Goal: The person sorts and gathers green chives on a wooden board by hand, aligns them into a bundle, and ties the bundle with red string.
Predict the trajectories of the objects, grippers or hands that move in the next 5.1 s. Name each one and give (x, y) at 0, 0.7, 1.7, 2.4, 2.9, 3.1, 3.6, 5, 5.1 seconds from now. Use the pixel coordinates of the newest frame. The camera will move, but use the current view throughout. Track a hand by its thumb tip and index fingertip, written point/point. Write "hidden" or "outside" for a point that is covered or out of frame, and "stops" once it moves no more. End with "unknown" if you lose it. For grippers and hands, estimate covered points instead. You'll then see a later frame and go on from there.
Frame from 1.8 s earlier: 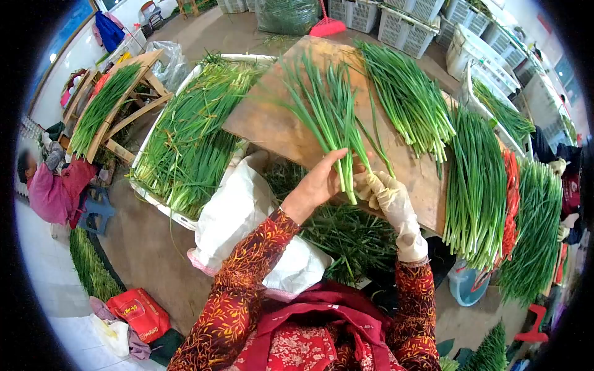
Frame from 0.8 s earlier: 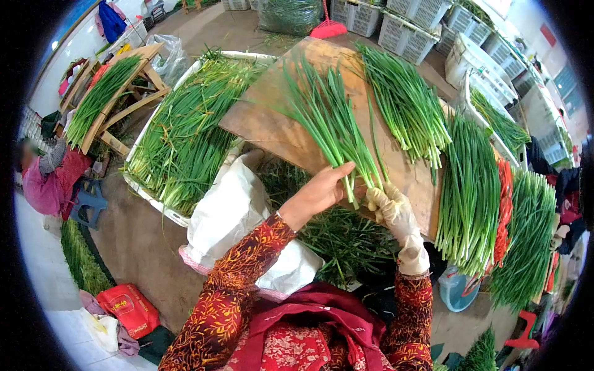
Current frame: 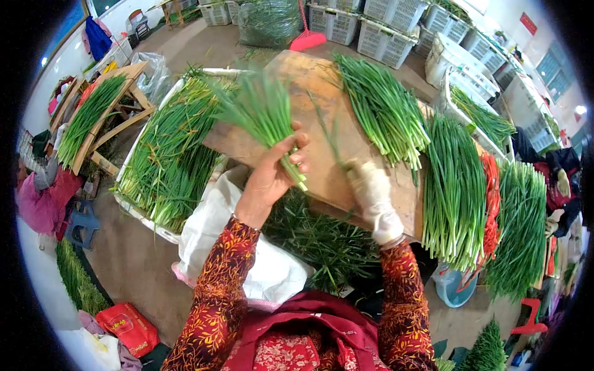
small bunch of green chives: (269, 122) (287, 127) (253, 133) (303, 128) (196, 112) (237, 127) (201, 116) (276, 127) (261, 127)
left hand: (284, 139)/(297, 124) (328, 154)/(334, 153) (292, 141)/(299, 144) (340, 168)/(346, 166) (257, 116)/(261, 118) (283, 135)/(286, 139) (251, 112)/(253, 119) (312, 151)/(316, 152) (296, 143)/(301, 145)
right hand: (346, 176)/(347, 169) (385, 135)/(385, 140) (385, 136)/(384, 142) (346, 179)/(345, 176) (349, 190)/(346, 188) (372, 148)/(380, 146) (349, 270)/(347, 258) (356, 173)/(353, 174) (356, 211)/(352, 210)

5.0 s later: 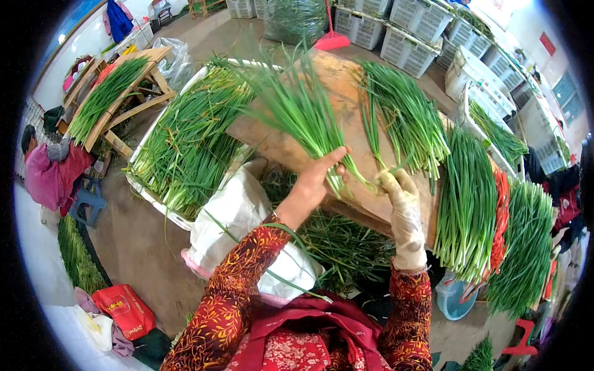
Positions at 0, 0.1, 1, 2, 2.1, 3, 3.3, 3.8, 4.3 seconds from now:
small bunch of green chives: (308, 122) (292, 121) (322, 133) (290, 124) (282, 119) (308, 120) (311, 108) (317, 119) (315, 135)
few loose chive stalks: (372, 130) (372, 130) (372, 130) (372, 130) (372, 130) (391, 132) (369, 147) hidden hidden
left hand: (342, 150)/(345, 152) (327, 141)/(330, 144) (355, 175)/(358, 173) (324, 137)/(328, 136) (319, 133)/(323, 132) (344, 152)/(341, 148) (360, 158)/(357, 149) (354, 173)/(351, 165) (350, 176)/(348, 173)
right hand: (384, 176)/(380, 177) (381, 212)/(376, 212) (361, 185)/(360, 187) (355, 256)/(354, 254) (359, 256)/(362, 247) (400, 166)/(389, 167) (378, 179)/(368, 182) (365, 169)/(365, 168) (354, 155)/(349, 159)

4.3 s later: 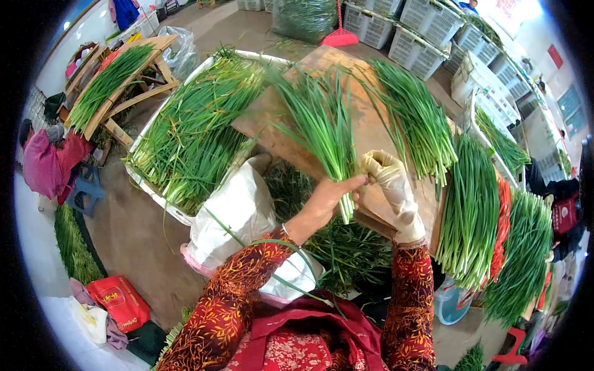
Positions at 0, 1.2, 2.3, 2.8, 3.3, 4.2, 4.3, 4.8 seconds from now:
small bunch of green chives: (327, 134) (308, 150) (311, 128) (305, 125) (302, 124) (336, 137) (340, 139) (333, 139)
left hand: (361, 179)/(359, 176) (331, 188)/(335, 185) (336, 150)/(345, 143) (335, 146)/(341, 146) (333, 144)/(336, 145) (374, 183)/(371, 181) (374, 188)/(375, 183) (359, 177)/(359, 179)
right hand: (366, 158)/(361, 161) (491, 151)/(484, 141) (408, 162)/(414, 163) (416, 176)/(423, 178) (369, 252)/(371, 246) (386, 199)/(385, 196) (373, 206)/(374, 201) (418, 187)/(426, 183)

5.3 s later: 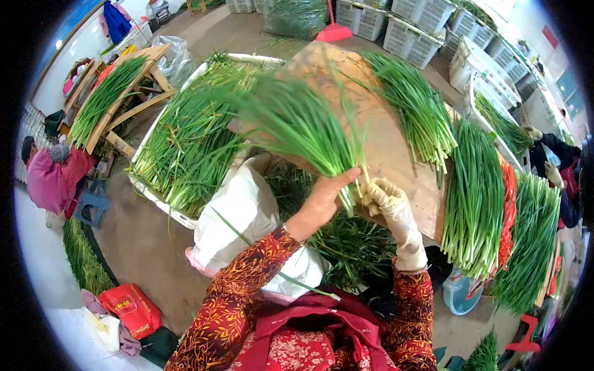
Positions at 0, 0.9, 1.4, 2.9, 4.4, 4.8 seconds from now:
small bunch of green chives: (314, 134) (330, 138) (331, 135) (346, 133) (349, 161) (350, 170)
left hand: (356, 170)/(357, 164) (359, 179)/(363, 179) (361, 177)/(365, 172) (385, 181)/(383, 176) (376, 198)/(387, 195) (373, 205)/(391, 199)
right hand: (370, 185)/(363, 190) (382, 171)/(379, 172) (376, 170)/(377, 171) (400, 166)/(400, 162) (391, 204)/(384, 204) (389, 227)/(376, 230)

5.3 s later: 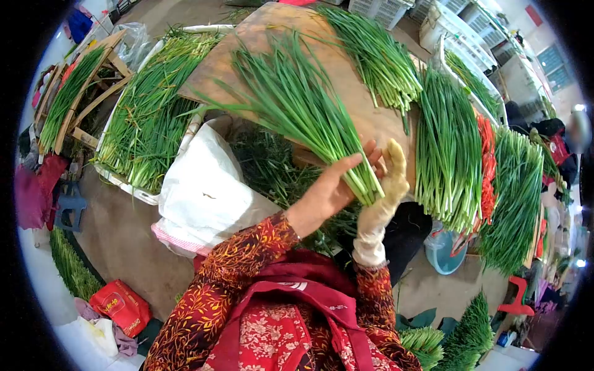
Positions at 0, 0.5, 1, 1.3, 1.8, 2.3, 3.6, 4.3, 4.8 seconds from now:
small bunch of green chives: (311, 116) (293, 114) (295, 121) (309, 119) (525, 145) (472, 136) hidden hidden hidden
large bundle of aligned chives: (449, 153) (449, 153) (449, 153) (449, 153) (449, 153) (449, 153) (467, 163) (465, 160) (455, 152)
left hand: (358, 158)/(362, 140) (362, 173)/(365, 161) (367, 180)/(376, 166) (361, 170)/(366, 163) (469, 224)/(470, 218) (476, 207)/(478, 209) (466, 158)/(441, 135) (470, 159)/(453, 139) (470, 158)/(449, 129)
right hand: (405, 182)/(395, 148) (399, 167)/(389, 146) (396, 162)/(385, 146) (372, 180)/(387, 153) (498, 186)/(516, 162) (462, 142)/(479, 125) (490, 201)/(488, 196) (475, 197)/(475, 191) (465, 170)/(472, 168)

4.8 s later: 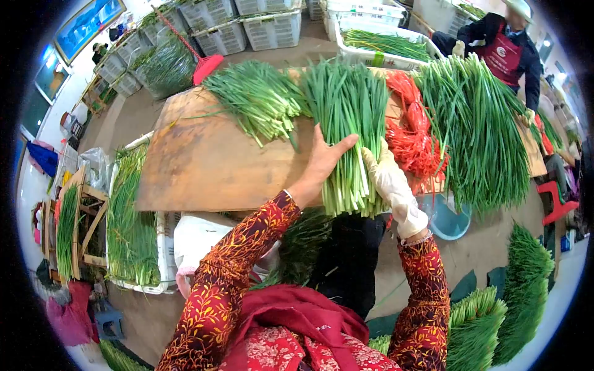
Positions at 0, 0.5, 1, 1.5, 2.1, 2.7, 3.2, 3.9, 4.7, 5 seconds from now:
large bundle of aligned chives: (351, 137) (330, 141) (330, 141) (324, 138) (329, 142) (333, 141) (339, 126) stops
bunch of red strings: (414, 132) (414, 132) (414, 132) (414, 132) (414, 132) (414, 132) (414, 132) (416, 124) (414, 123) (414, 120)
left hand: (355, 138)/(330, 121) (334, 144)/(307, 126) (324, 142)/(300, 120) (337, 148)/(334, 125) (346, 162)/(353, 155) (348, 165)/(357, 159) (340, 151)/(350, 135) (427, 154)/(428, 140) (428, 142)/(422, 137) (426, 148)/(420, 142)
right hand: (363, 150)/(385, 138) (346, 157)/(357, 140) (364, 166)/(374, 157) (344, 187)/(358, 193) (326, 248)/(336, 244) (318, 243)/(326, 247) (403, 227)/(398, 227) (420, 150)/(424, 139) (420, 150)/(425, 144) (419, 151)/(424, 145)

